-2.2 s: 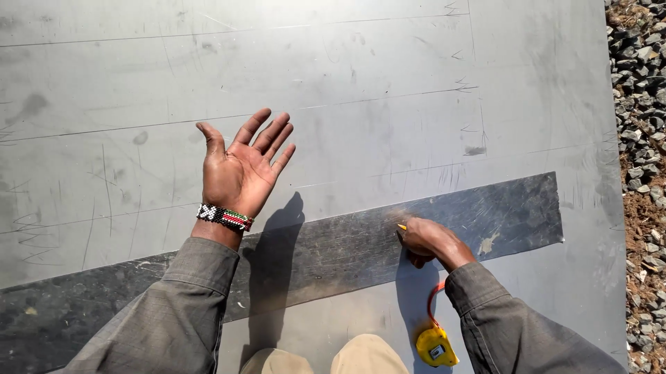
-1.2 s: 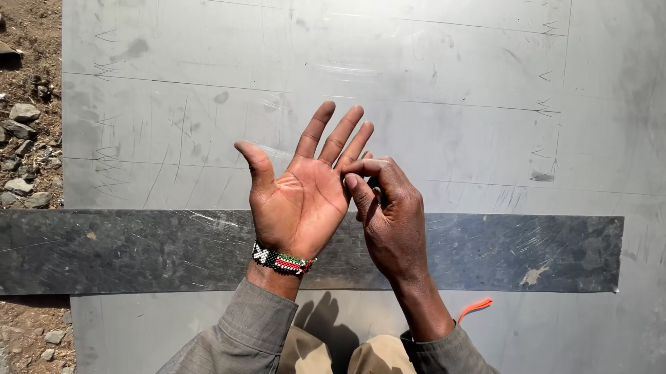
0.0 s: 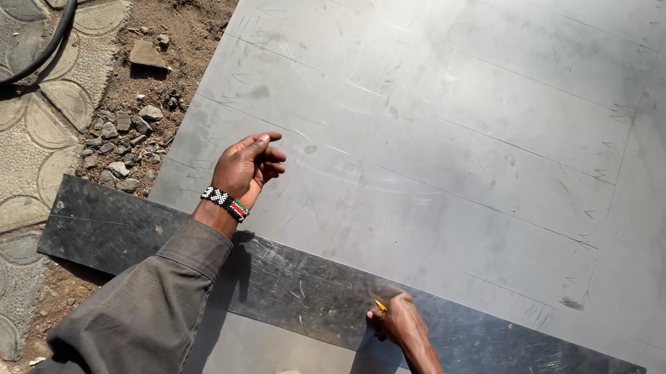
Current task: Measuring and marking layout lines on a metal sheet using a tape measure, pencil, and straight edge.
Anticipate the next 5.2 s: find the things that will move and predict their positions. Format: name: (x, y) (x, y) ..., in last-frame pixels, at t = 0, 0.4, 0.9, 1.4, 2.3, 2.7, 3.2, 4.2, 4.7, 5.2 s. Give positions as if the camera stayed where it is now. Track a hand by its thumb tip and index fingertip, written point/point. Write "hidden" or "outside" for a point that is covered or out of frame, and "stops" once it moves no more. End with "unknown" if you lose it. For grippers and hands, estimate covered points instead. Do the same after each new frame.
short yellow pencil: (381, 305) (383, 304) (401, 317) outside outside outside outside outside outside outside
left hand: (264, 137)/(279, 136) (366, 183)/(369, 182) (518, 323)/(519, 310) outside outside outside outside outside outside outside
right hand: (373, 308)/(406, 304) (405, 309)/(380, 323) (401, 314)/(403, 323) outside outside outside outside outside outside outside

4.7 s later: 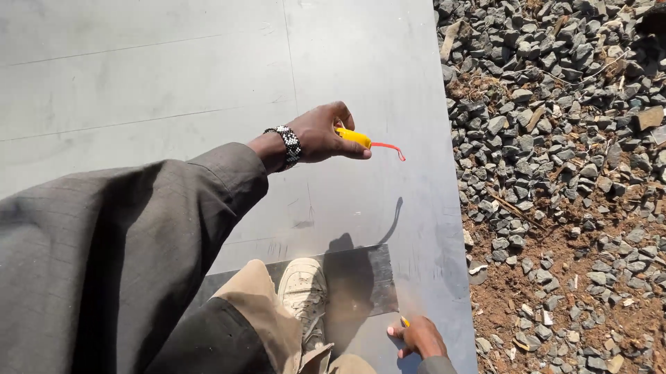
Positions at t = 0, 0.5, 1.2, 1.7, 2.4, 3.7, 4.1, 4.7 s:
yellow tape measure with red strap: (353, 139) (335, 149) (355, 196) (408, 162) (410, 141) (466, 131) stops
short yellow pencil: (405, 322) (369, 163) (399, 157) (416, 153) (411, 127) (480, 137) stops
left hand: (370, 156)/(347, 133) (358, 178)/(348, 155) (353, 212)/(354, 198) (317, 157)/(315, 158) (304, 159)/(310, 155) (299, 153)/(307, 151) stops
right hand: (389, 329)/(406, 338) (341, 154)/(347, 141) (349, 192)/(355, 204) (401, 158)/(410, 161) (395, 136)/(411, 133) (466, 141)/(474, 136) stops

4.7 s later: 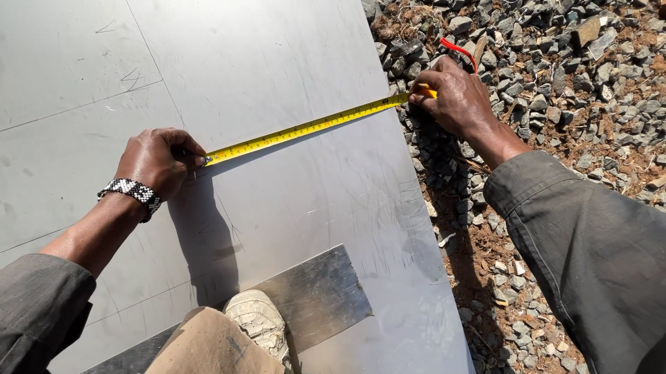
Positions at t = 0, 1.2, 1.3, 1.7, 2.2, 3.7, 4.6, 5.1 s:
left hand: (187, 167)/(204, 161) (195, 166)/(203, 162) (197, 165)/(202, 161) (195, 166)/(203, 162) (196, 165)/(202, 163) (204, 164)/(207, 161) stops

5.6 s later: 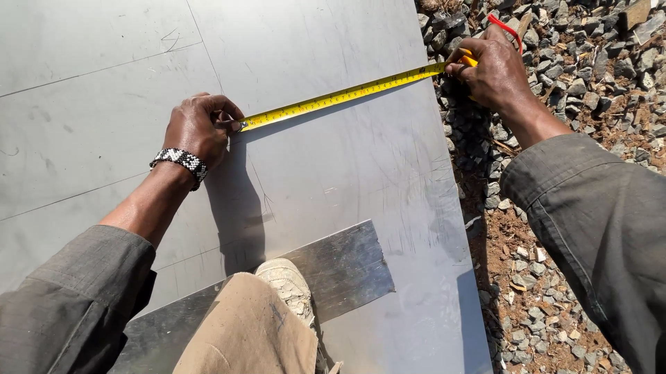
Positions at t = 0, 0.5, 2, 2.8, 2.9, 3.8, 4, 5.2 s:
yellow tape measure with red strap: (468, 62) (463, 103) (533, 139) (530, 138) (528, 140) (532, 150) stops
short yellow pencil: (469, 60) (469, 97) (529, 123) (531, 120) (528, 124) (532, 135) stops
left hand: (226, 130)/(241, 123) (220, 175)/(241, 166) (241, 208)/(260, 206) (245, 204)/(260, 204) (242, 196)/(259, 201) (239, 207)/(259, 207) stops
right hand: (445, 69)/(451, 61) (462, 112)/(455, 84) (530, 121)/(528, 115) (531, 139)/(538, 105) (535, 144)/(534, 107) (537, 145)/(539, 122) (540, 146)/(538, 125) (549, 148)/(539, 127)

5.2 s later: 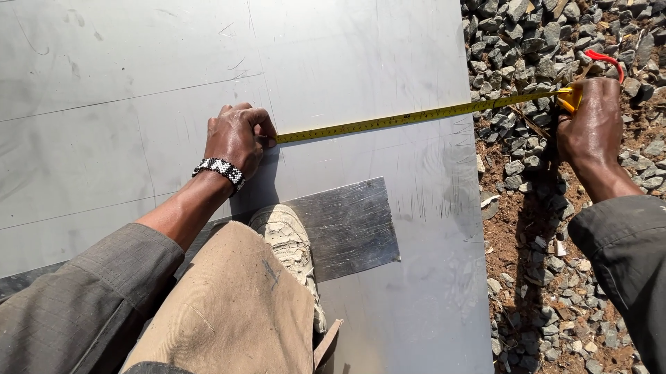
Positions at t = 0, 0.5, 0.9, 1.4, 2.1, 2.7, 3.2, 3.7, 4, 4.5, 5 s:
yellow tape measure with red strap: (569, 98) (568, 97) (567, 96) (571, 101) (576, 99) (576, 89) (621, 110) (589, 117) (581, 92) (572, 109) (572, 127)
short yellow pencil: (566, 104) (565, 100) (565, 98) (572, 105) (488, 141) hidden hidden hidden hidden hidden hidden
left hand: (254, 138)/(271, 143) (258, 141)/(272, 141) (256, 140)/(273, 141) (254, 141)/(273, 140) (260, 134)/(273, 137) (229, 139)/(245, 134) (276, 130)/(279, 125) (280, 122)/(291, 119) (274, 120)/(288, 116) (274, 122)/(289, 121) (275, 122)/(288, 121)
right hand: (585, 121)/(575, 96) (567, 117)/(557, 85) (562, 116)/(557, 85) (571, 112)/(572, 96) (480, 142)/(482, 134) (561, 104)/(581, 80) unknown

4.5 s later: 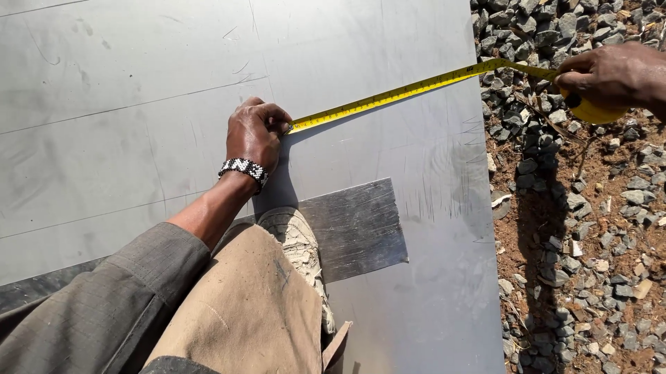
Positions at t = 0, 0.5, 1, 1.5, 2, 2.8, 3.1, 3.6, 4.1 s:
yellow tape measure with red strap: (593, 106) (593, 126) (591, 147) (579, 156) (572, 158) (567, 162) stops
left hand: (276, 125)/(291, 124) (278, 125)/(291, 124) (276, 126)/(291, 124) (263, 127)/(290, 124) stops
right hand: (558, 78)/(560, 72) (553, 84)/(566, 90) (553, 104)/(569, 116) (556, 112)/(563, 117) (550, 113)/(565, 131) (546, 116)/(561, 132) (545, 115)/(562, 133) (543, 117)/(562, 137) (544, 118)/(561, 139)

